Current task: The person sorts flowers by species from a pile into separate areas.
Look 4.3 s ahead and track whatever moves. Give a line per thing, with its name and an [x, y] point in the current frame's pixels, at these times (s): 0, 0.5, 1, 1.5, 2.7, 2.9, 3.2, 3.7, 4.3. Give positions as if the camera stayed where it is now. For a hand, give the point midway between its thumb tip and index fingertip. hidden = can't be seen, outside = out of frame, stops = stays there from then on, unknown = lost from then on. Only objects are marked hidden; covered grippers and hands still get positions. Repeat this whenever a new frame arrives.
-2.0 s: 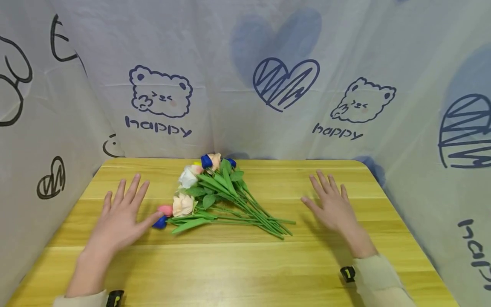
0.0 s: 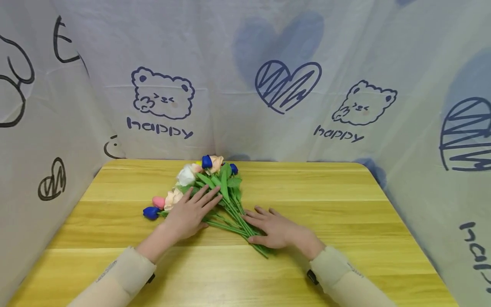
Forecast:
bunch of mixed artificial flowers: [217, 200] [206, 204] [204, 204] [193, 204] [186, 203] [185, 203] [180, 202] [163, 201] [138, 191]
blue tulip: hidden [233, 209] [231, 210] [229, 211] [230, 211] [223, 211] [213, 210] [193, 207] [164, 198]
blue tulip: [232, 206] [217, 214] [211, 216] [195, 216] [188, 214] [188, 214] [182, 213] [165, 211] [139, 202]
blue tulip: hidden hidden [223, 208] [213, 207] [211, 209] [209, 209] [203, 209] [184, 207] [157, 199]
red rose: hidden hidden hidden [210, 195] [206, 198] [205, 198] [201, 197] [183, 196] [157, 188]
left hand: [217, 207] [206, 213] [208, 218] [194, 217] [187, 217] [188, 216] [183, 215] [167, 213] [142, 206]
right hand: [243, 223] [226, 222] [215, 230] [196, 231] [195, 222] [191, 222] [185, 222] [168, 221] [143, 212]

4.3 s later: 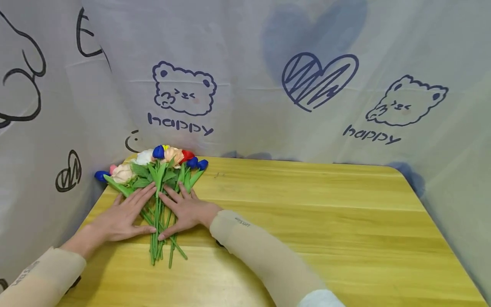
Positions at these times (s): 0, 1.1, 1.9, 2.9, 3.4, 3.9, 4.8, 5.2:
blue tulip: [183, 197] [181, 197] [182, 203] [182, 203] [184, 204] [190, 199] [212, 173] [214, 173]
left hand: [161, 204] [156, 202] [171, 192] [188, 200] [188, 201] [192, 196] [211, 180] [215, 179]
right hand: [161, 210] [162, 206] [190, 180] [200, 196] [201, 198] [202, 199] [210, 198] [213, 198]

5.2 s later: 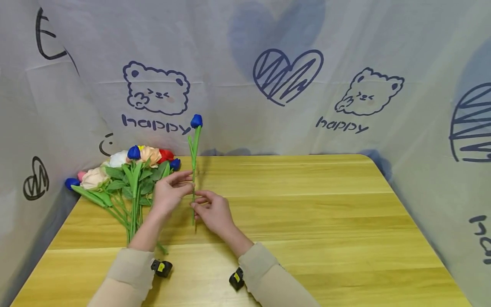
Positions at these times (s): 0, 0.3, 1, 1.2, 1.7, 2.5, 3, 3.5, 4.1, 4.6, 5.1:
blue tulip: [193, 171] [196, 171] [241, 166] [261, 167] [321, 170] [374, 196] [377, 198] [372, 194] stops
blue tulip: [134, 200] [134, 200] [134, 200] [134, 200] [134, 200] [134, 200] [134, 202] [134, 202] [133, 203] [134, 202] [147, 189]
left hand: [195, 177] [196, 176] [191, 180] [181, 182] [150, 191] [141, 204] [141, 206] [140, 206] [137, 205] [138, 202] [150, 191]
right hand: [193, 196] [195, 196] [241, 189] [261, 188] [316, 192] [372, 216] [377, 215] [374, 211] [374, 209] [370, 204] [338, 191]

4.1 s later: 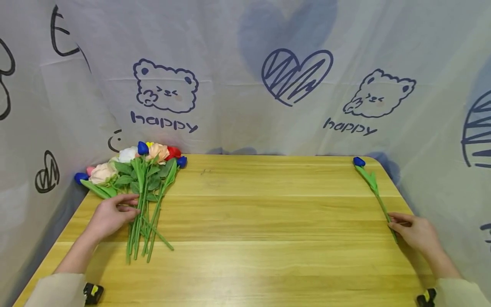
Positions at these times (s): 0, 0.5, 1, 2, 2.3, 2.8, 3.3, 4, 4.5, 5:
blue tulip: [141, 199] [142, 197] [154, 184] [222, 169] [233, 170] [234, 172] [234, 173] [251, 168] [301, 164] [349, 172]
left hand: [143, 201] [145, 198] [157, 188] [221, 178] [232, 178] [234, 180] [234, 180] [232, 180] [211, 184] [178, 189]
right hand: [381, 213] [378, 207] [344, 193] [263, 196] [247, 200] [239, 206] [238, 206] [255, 201] [297, 195] [340, 200]

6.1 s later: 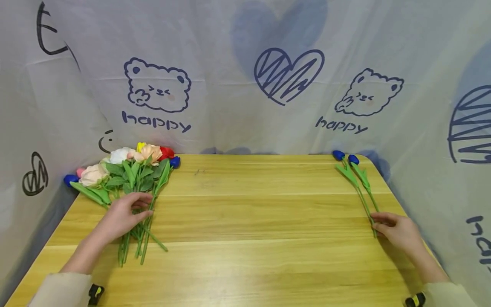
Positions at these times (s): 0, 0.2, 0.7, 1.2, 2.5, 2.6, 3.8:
blue tulip: [153, 204] [153, 204] [154, 203] [155, 204] [157, 203] [158, 203] [174, 186]
left hand: [157, 203] [157, 204] [159, 205] [156, 203] [159, 204] [160, 205] [175, 186]
right hand: [364, 216] [364, 216] [364, 216] [362, 216] [362, 213] [362, 212] [327, 187]

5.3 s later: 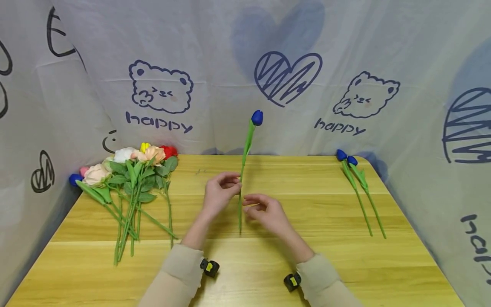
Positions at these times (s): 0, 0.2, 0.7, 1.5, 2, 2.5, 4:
blue tulip: [242, 171] [245, 171] [246, 173] [288, 169] [327, 176] [356, 186] [356, 191]
left hand: [240, 179] [242, 180] [244, 180] [220, 179] [189, 185] [172, 196] [172, 202]
right hand: [243, 201] [242, 202] [244, 202] [281, 195] [318, 201] [350, 208] [354, 212]

